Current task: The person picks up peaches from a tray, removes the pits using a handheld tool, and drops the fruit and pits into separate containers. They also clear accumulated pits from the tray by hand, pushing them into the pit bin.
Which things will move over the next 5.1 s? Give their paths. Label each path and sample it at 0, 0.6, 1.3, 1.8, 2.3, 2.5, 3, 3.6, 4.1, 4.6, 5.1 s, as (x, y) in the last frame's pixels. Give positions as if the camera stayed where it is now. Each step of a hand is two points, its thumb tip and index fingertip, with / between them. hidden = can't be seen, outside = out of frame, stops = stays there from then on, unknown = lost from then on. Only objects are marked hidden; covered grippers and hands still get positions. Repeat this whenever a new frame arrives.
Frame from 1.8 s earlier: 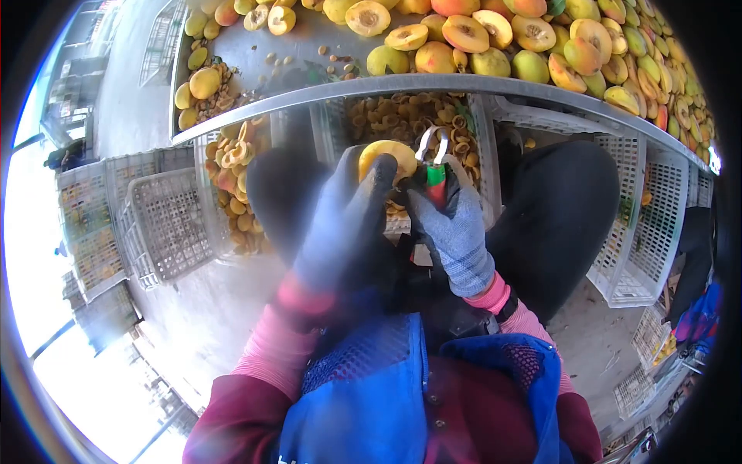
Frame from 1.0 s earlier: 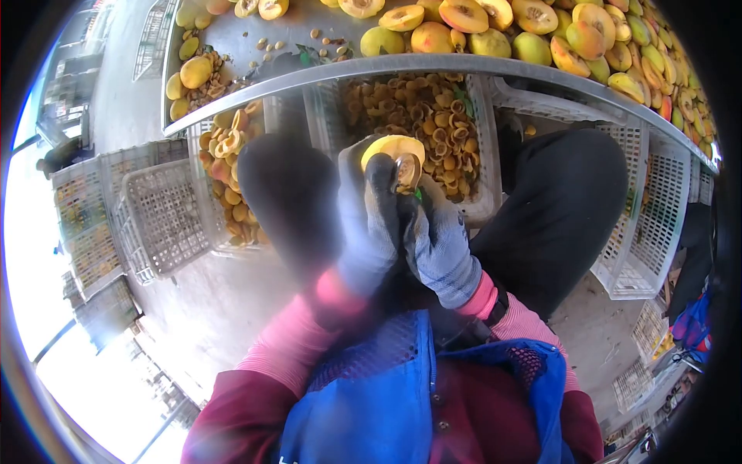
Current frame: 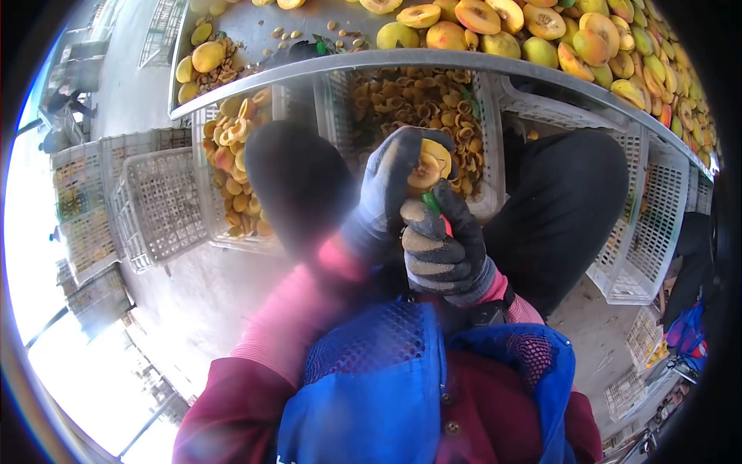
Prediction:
pitting tool with red and green handle: (431, 202) (423, 169) (423, 125) (427, 167) (437, 176) (435, 180) (428, 183) (427, 190) (428, 190) (421, 204) (425, 191)
red-blushed peach half: (290, 2) (290, 2) (385, 79) (413, 130) (423, 142) (424, 147) (416, 153) (417, 161) (422, 161) (412, 165) (332, 172)
left hand: (403, 131)/(436, 139) (211, 102)/(197, 106) (398, 78)/(387, 55) (385, 107)/(403, 102) (396, 122)/(410, 114) (412, 128)/(416, 121) (412, 130)/(417, 131) (410, 150)/(412, 136) (418, 142)/(425, 136) (420, 154)/(433, 151) (325, 166)/(309, 141)
right hand: (447, 180)/(444, 226) (431, 157)/(416, 191) (425, 135)/(414, 138) (419, 178)/(424, 149) (430, 191)/(427, 157) (427, 200)/(428, 162) (419, 200)/(417, 174) (416, 214)/(421, 183) (423, 196)/(407, 200) (431, 182)/(439, 223) (436, 174)/(431, 203)

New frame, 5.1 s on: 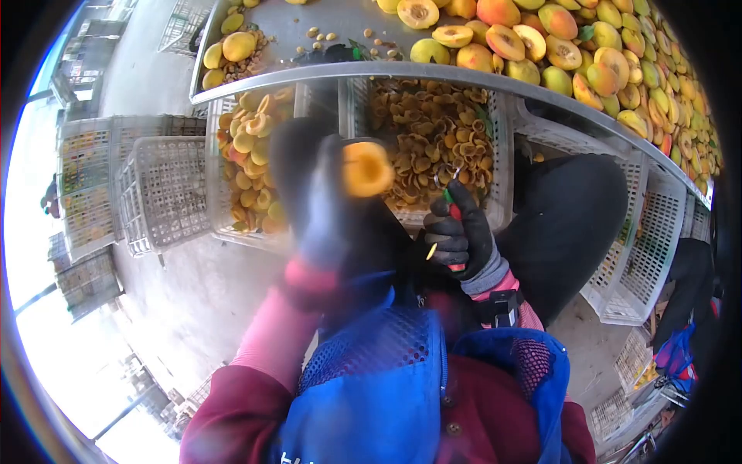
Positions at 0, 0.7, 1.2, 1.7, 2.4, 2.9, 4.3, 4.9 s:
pitting tool with red and green handle: (449, 197) (459, 178) (481, 169) (499, 150) (475, 143) (466, 188) (433, 196) (424, 222)
yellow peach half: hidden hidden hidden (452, 85) (423, 142) (374, 163) (417, 168) (415, 180)
peach pit: hidden hidden hidden (452, 85) hidden hidden (421, 176) (423, 192)
left hand: (362, 163)/(348, 138) (587, 27)/outside (496, 27)/outside (452, 63)/(456, 45) (412, 140)/(416, 134) (349, 152)/(372, 149) (416, 154)/(420, 146) (420, 169)/(426, 164)
right hand: (459, 183)/(455, 208) (466, 162)/(448, 183) (483, 156)/(469, 173) (483, 154)/(472, 149) (460, 156)/(453, 135) (432, 212)/(441, 188) (429, 201)/(422, 201) (434, 206)/(419, 243)

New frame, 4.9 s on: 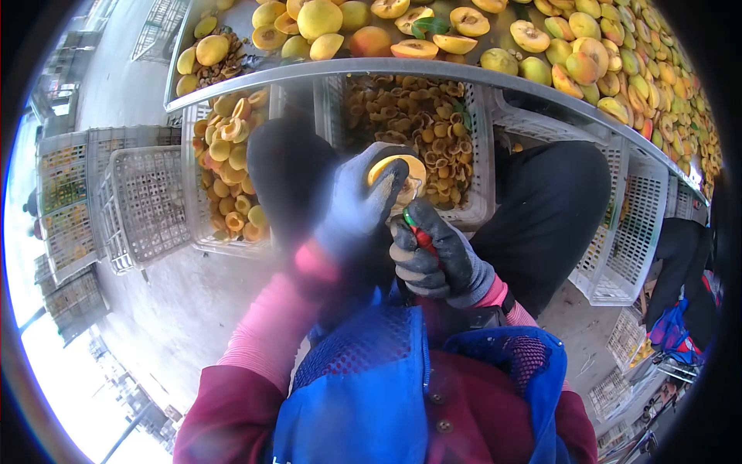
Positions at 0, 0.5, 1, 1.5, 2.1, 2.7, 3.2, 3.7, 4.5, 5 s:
pitting tool with red and green handle: (410, 219) (453, 186) (430, 176) (436, 139) (460, 139) (440, 170) (431, 175) (428, 183) (433, 184) (424, 189)
yellow peach half: (399, 177) (395, 160) hidden hidden hidden hidden hidden hidden hidden hidden
yellow peach half: (320, 19) (320, 19) (320, 19) (400, 98) (414, 135) (417, 141) (416, 147) (412, 153) (421, 154) (412, 155)
peach pit: (407, 189) (443, 162) hidden hidden hidden hidden hidden hidden hidden hidden
peach pit: hidden hidden hidden hidden (411, 136) (424, 152) (421, 154) (419, 159) (425, 160) (425, 168)
left hand: (403, 166)/(408, 160) (383, 156)/(391, 137) (309, 57)/(279, 45) (393, 87)/(394, 73) (404, 119)/(408, 121) (398, 141)/(399, 129) (413, 161)/(403, 131) (404, 145)/(408, 143) (408, 135)/(416, 133) (418, 135)/(418, 142)
right hand: (420, 203)/(407, 241) (455, 178)/(453, 212) (441, 165)/(427, 182) (439, 143)/(421, 154) (437, 156)/(438, 134) (433, 180)/(434, 165) (423, 188)/(426, 164) (419, 199)/(417, 176) (423, 196)/(424, 173) (421, 192)/(406, 194)

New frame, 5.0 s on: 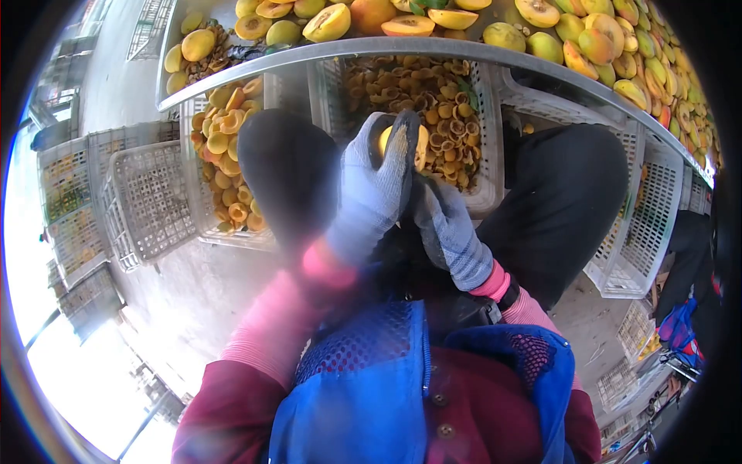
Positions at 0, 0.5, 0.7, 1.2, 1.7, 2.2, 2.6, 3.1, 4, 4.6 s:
pitting tool with red and green handle: (420, 181) (420, 198) (442, 200) (425, 163) (466, 129) (452, 138) (428, 153) (437, 157) (447, 155) (426, 177)
yellow peach half: (405, 145) (415, 157) (396, 159) hidden hidden hidden hidden hidden hidden hidden
yellow peach half: (327, 23) (327, 23) (327, 23) (327, 23) (443, 93) (395, 121) (384, 178) (404, 143) stops
peach pit: hidden hidden hidden hidden hidden (391, 123) hidden hidden hidden (410, 151)
left hand: (409, 122)/(411, 130) (416, 139)/(425, 137) (377, 129)/(402, 133) (283, 55)/(245, 38) (408, 115)/(437, 59) (380, 103)/(387, 90) (391, 168)/(396, 138) (409, 146)/(390, 117) (401, 143)/(387, 120) (387, 141)/(383, 121)
right hand: (416, 186)/(401, 187) (429, 176)/(426, 220) (448, 177)/(435, 227) (436, 149)/(423, 180) (485, 110)/(442, 135) (429, 153)/(439, 117) (423, 180)/(418, 139) (415, 171)/(421, 152) (430, 164)/(439, 152) (417, 191)/(426, 163)

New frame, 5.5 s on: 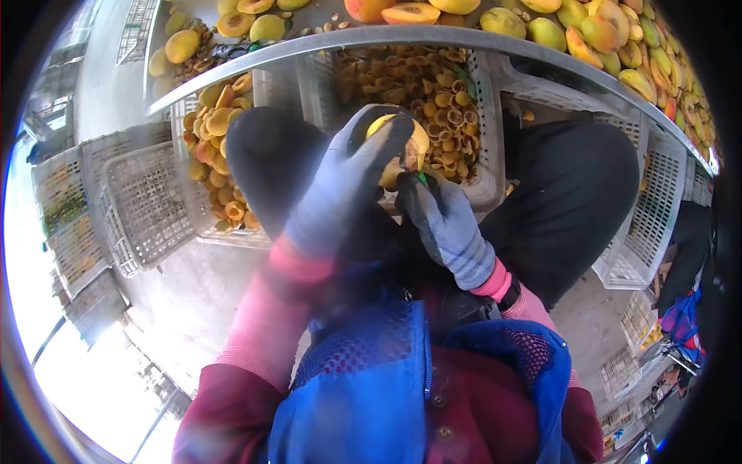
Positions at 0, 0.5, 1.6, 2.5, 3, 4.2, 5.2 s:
pitting tool with red and green handle: (421, 177) (417, 200) (418, 207) (428, 182) (443, 153) (400, 187) (402, 185)
yellow peach half: (400, 146) (402, 156) (408, 163) hidden hidden hidden hidden
greenish peach half: (267, 29) (267, 29) (267, 29) (267, 29) (275, 9) (378, 154) (385, 151)
peach pit: (409, 155) (415, 167) (414, 171) (417, 148) (438, 112) hidden hidden
left hand: (401, 140)/(404, 120) (410, 153)/(409, 127) (417, 146)/(425, 136) (186, 160)/(176, 156) (292, 21)/(263, 15) (368, 137)/(375, 123) (371, 136)/(385, 129)
right hand: (410, 189)/(405, 177) (420, 184)/(407, 231) (424, 183)/(421, 228) (436, 164)/(418, 198) (450, 133)/(429, 161) (388, 203)/(385, 173) (401, 194)/(383, 187)

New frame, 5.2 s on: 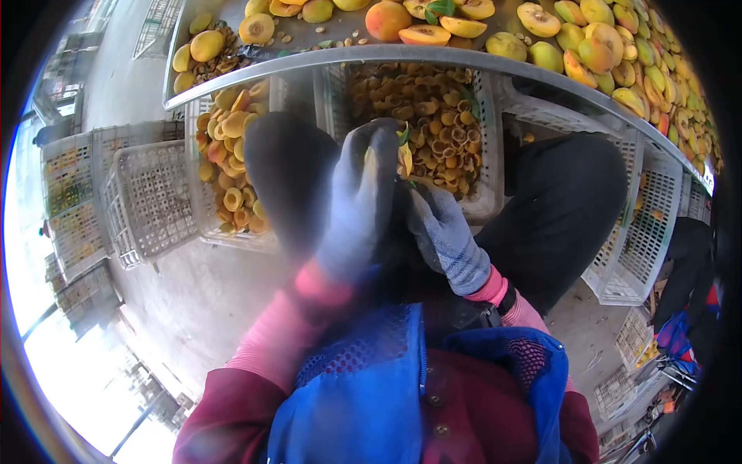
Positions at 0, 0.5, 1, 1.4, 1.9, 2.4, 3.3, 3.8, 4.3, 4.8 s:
pitting tool with red and green handle: (412, 186) (412, 211) (416, 206) (421, 192) (428, 166) (415, 118) (415, 186) (421, 201) (419, 185) (437, 148)
greenish peach half: (398, 155) (409, 172) (412, 174) (304, 170) hidden hidden hidden hidden hidden hidden
yellow peach half: (256, 29) (256, 29) (256, 29) (256, 29) (259, 19) (376, 126) (400, 162) (410, 166) (206, 146) hidden
yellow peach half: hidden hidden hidden hidden (300, 34) (300, 34) (300, 34) (300, 34) (300, 34) (347, 38)
left hand: (387, 140)/(399, 136) (407, 149)/(418, 147) (410, 159)/(414, 144) (278, 154)/(282, 141) (273, 25)/(247, 20) (379, 117)/(373, 98) (389, 147)/(392, 138) (412, 149)/(423, 145) (210, 140)/(209, 130) (354, 34)/(343, 25)
right hand: (411, 193)/(394, 188) (418, 188)/(415, 231) (427, 191)/(436, 235) (432, 174)/(424, 199) (432, 150)/(415, 168) (403, 135)/(402, 105) (408, 200)/(403, 180) (429, 183)/(432, 222) (427, 169)/(420, 199) (436, 143)/(413, 152)

